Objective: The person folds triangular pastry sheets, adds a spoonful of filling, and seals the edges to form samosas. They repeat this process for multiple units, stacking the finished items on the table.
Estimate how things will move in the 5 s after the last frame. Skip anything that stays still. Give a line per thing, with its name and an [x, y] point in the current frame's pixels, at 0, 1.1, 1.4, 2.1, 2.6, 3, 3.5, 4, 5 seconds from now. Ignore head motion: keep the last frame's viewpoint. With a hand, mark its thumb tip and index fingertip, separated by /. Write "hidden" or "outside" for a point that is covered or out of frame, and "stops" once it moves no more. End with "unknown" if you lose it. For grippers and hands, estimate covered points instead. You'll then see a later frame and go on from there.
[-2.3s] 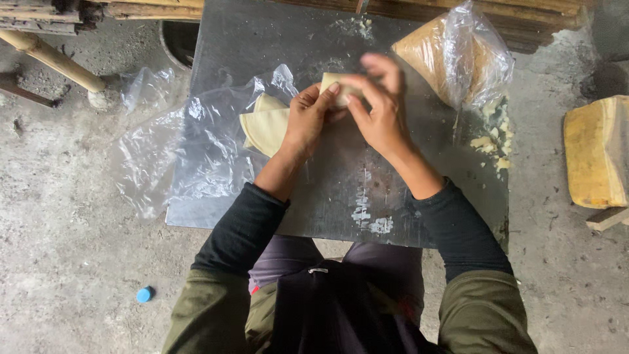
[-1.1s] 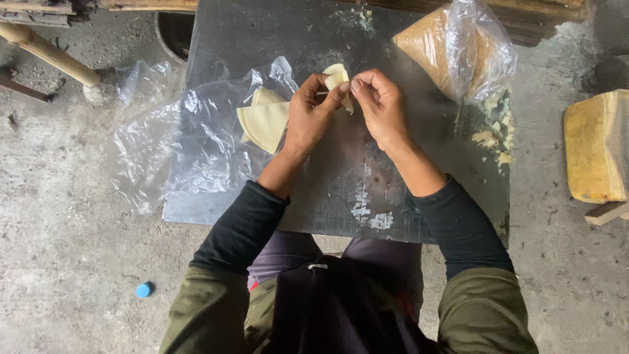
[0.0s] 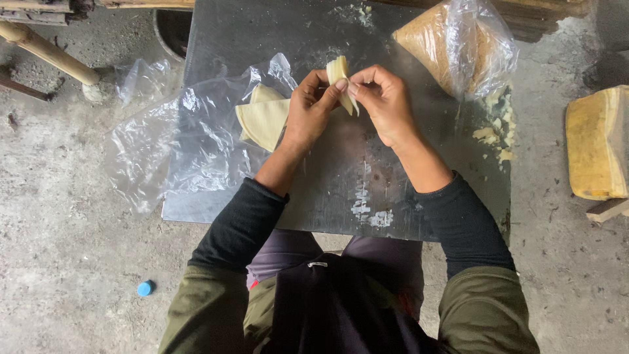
stack of triangular pastry sheets: [340, 79] [348, 86] [345, 82] [341, 78] [339, 77] [341, 75] [342, 75] [340, 77] [321, 79]
single triangular pastry sheet: hidden hidden hidden hidden hidden hidden hidden [358, 83] [388, 56]
left hand: [342, 82]/[342, 79] [345, 88]/[347, 86] [340, 82]/[344, 79] [336, 84]/[322, 65] [344, 85]/[345, 84] [346, 86]/[347, 85] [345, 88]/[346, 86] [339, 90]/[341, 88] [311, 82]/[311, 84]
right hand: [350, 85]/[352, 85] [358, 83]/[360, 83] [356, 79]/[355, 78] [361, 80]/[358, 80] [353, 90]/[352, 88] [354, 91]/[356, 87] [358, 85]/[359, 83] [365, 78]/[366, 79] [399, 51]/[399, 46]

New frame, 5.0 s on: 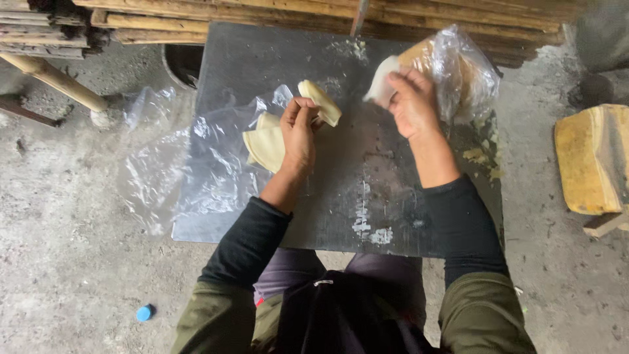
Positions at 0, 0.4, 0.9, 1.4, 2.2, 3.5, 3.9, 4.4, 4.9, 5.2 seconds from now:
stack of triangular pastry sheets: [320, 102] [321, 103] [327, 102] [337, 102] [331, 105] [334, 98] [334, 101] [336, 104] [331, 103] [331, 101]
single triangular pastry sheet: [381, 81] [353, 67] [352, 73] [351, 76] hidden hidden hidden hidden hidden hidden
single triangular pastry sheet: hidden hidden hidden hidden hidden hidden hidden [350, 109] [376, 36] [353, 78]
left hand: [311, 105]/[311, 107] [312, 105]/[314, 106] [321, 108]/[323, 107] [344, 116]/[342, 107] [322, 102]/[323, 104] [326, 103]/[334, 103] [334, 104]/[333, 102] [339, 106]/[337, 106] [319, 98]/[324, 97] [317, 98]/[321, 99]
right hand: [391, 76]/[391, 71] [359, 75]/[358, 76] [355, 93]/[352, 89] [345, 109]/[345, 101] [361, 87]/[358, 84] [341, 106]/[342, 95] [343, 108]/[344, 103] [347, 106]/[348, 100] [387, 49]/[385, 53] [364, 94]/[359, 90]

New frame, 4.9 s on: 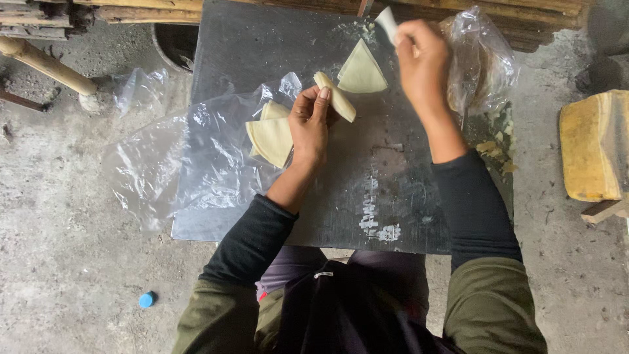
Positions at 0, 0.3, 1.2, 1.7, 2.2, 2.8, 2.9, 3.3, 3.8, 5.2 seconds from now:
stack of triangular pastry sheets: [336, 97] [336, 95] [338, 90] [343, 103] [353, 105] [354, 109] [355, 108] [356, 112] [349, 116] [344, 106]
single triangular pastry sheet: [388, 24] [360, 70] [360, 65] [360, 65] hidden hidden hidden hidden hidden hidden
single triangular pastry sheet: hidden hidden hidden [358, 98] [362, 69] [362, 69] [362, 69] [362, 69] [362, 69] hidden
left hand: [323, 91]/[328, 91] [321, 91]/[325, 92] [331, 96]/[338, 97] [336, 100]/[336, 103] [343, 102]/[346, 102] [349, 106]/[349, 104] [350, 107]/[348, 104] [350, 107]/[349, 107] [343, 117]/[342, 117] [333, 102]/[334, 104]
right hand: [399, 39]/[396, 43] [371, 87]/[366, 82] [343, 108]/[348, 92] [362, 94]/[362, 92] [362, 97]/[358, 88] [362, 100]/[362, 93] [363, 98]/[363, 90] [362, 103]/[361, 94] [359, 117]/[356, 108] [362, 109]/[354, 96]

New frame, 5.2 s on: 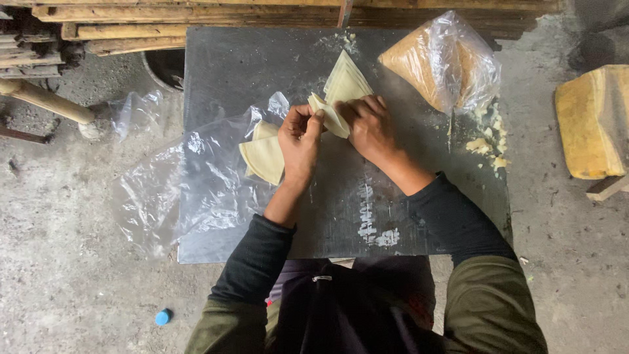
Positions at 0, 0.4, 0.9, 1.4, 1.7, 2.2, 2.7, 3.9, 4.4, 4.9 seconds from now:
stack of triangular pastry sheets: [329, 115] [332, 112] [316, 105] [316, 106] [315, 107] [335, 111] [337, 121] [293, 107] [304, 107] [323, 106]
single triangular pastry sheet: hidden hidden [368, 69] [347, 90] [347, 91] [342, 84] [342, 84] hidden hidden hidden
left hand: [318, 112]/[319, 114] [325, 113]/[325, 112] [304, 104]/[305, 106] [302, 104]/[302, 105] [301, 105]/[302, 106] [323, 111]/[322, 111] [324, 114]/[330, 114] [284, 102]/[282, 105] [287, 101]/[284, 102] [295, 102]/[301, 106]
right hand: [348, 115]/[338, 103] [339, 115]/[339, 104] [369, 86]/[364, 77] [348, 117]/[343, 113] [349, 120]/[346, 114] [352, 106]/[354, 96] [338, 121]/[337, 107] [368, 89]/[364, 85] [336, 128]/[334, 125] [354, 113]/[353, 108]

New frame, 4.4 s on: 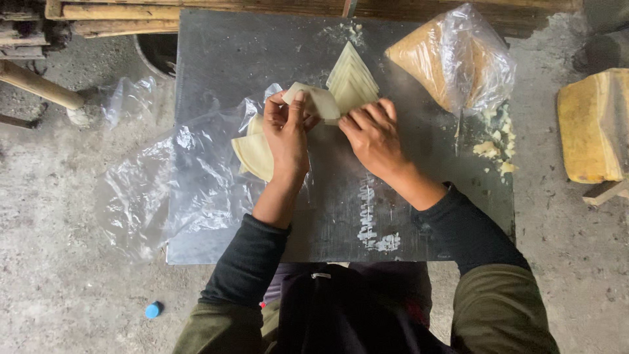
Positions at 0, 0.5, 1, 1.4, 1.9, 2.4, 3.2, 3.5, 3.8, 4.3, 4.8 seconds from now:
stack of triangular pastry sheets: [313, 101] [334, 101] [359, 106] hidden hidden hidden hidden hidden hidden hidden hidden
stack of triangular pastry sheets: [253, 154] [253, 154] [253, 154] [269, 147] [267, 140] [272, 142] [333, 143] [369, 138] [358, 137] [348, 132] [355, 139]
single triangular pastry sheet: hidden hidden hidden [380, 76] [346, 105] [349, 103] hidden hidden hidden hidden hidden
left hand: [296, 94]/[292, 94] [304, 96]/[310, 99] [343, 111]/[341, 113] [261, 152]/[244, 133] [265, 142]/[247, 123] [266, 139]/[252, 125] [321, 123]/[310, 96] [327, 137]/[319, 123] [334, 128]/[335, 127] [326, 119]/[336, 114] [342, 123]/[347, 120]
right hand: [345, 124]/[343, 121] [366, 109]/[364, 104] [373, 100]/[369, 93] [393, 85]/[390, 82] [348, 123]/[345, 116] [337, 132]/[338, 112] [345, 124]/[342, 101] [370, 111]/[380, 85] [352, 122]/[360, 106] [350, 132]/[354, 117] [352, 130]/[355, 112]

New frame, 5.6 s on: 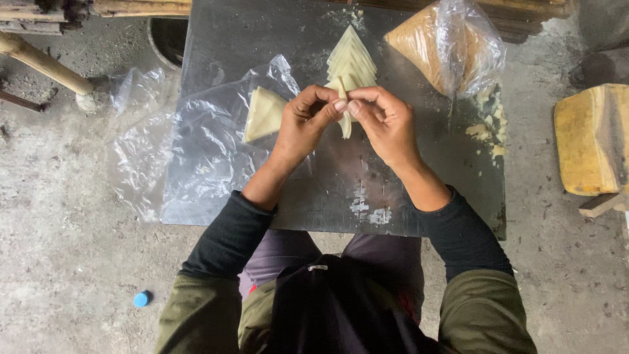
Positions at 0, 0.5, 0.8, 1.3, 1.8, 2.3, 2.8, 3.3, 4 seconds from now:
stack of triangular pastry sheets: [343, 108] [341, 110] [332, 103] [330, 103] [333, 105] [342, 106] [342, 124] [302, 81] [298, 77]
single triangular pastry sheet: hidden hidden hidden hidden hidden [354, 112] [362, 127] [392, 56] [349, 102]
left hand: [340, 104]/[340, 101] [334, 99]/[336, 101] [325, 91]/[330, 96] [318, 85]/[327, 93] [325, 91]/[331, 94] [345, 120]/[336, 98] [344, 119]/[339, 110] [292, 83]/[296, 71] [286, 76]/[290, 67]
right hand: [351, 103]/[349, 96] [349, 108]/[344, 97] [341, 123]/[337, 99] [344, 137]/[341, 117] [344, 131]/[348, 124] [363, 115]/[369, 116] [353, 110]/[356, 103] [397, 45]/[394, 27] [357, 120]/[348, 119]

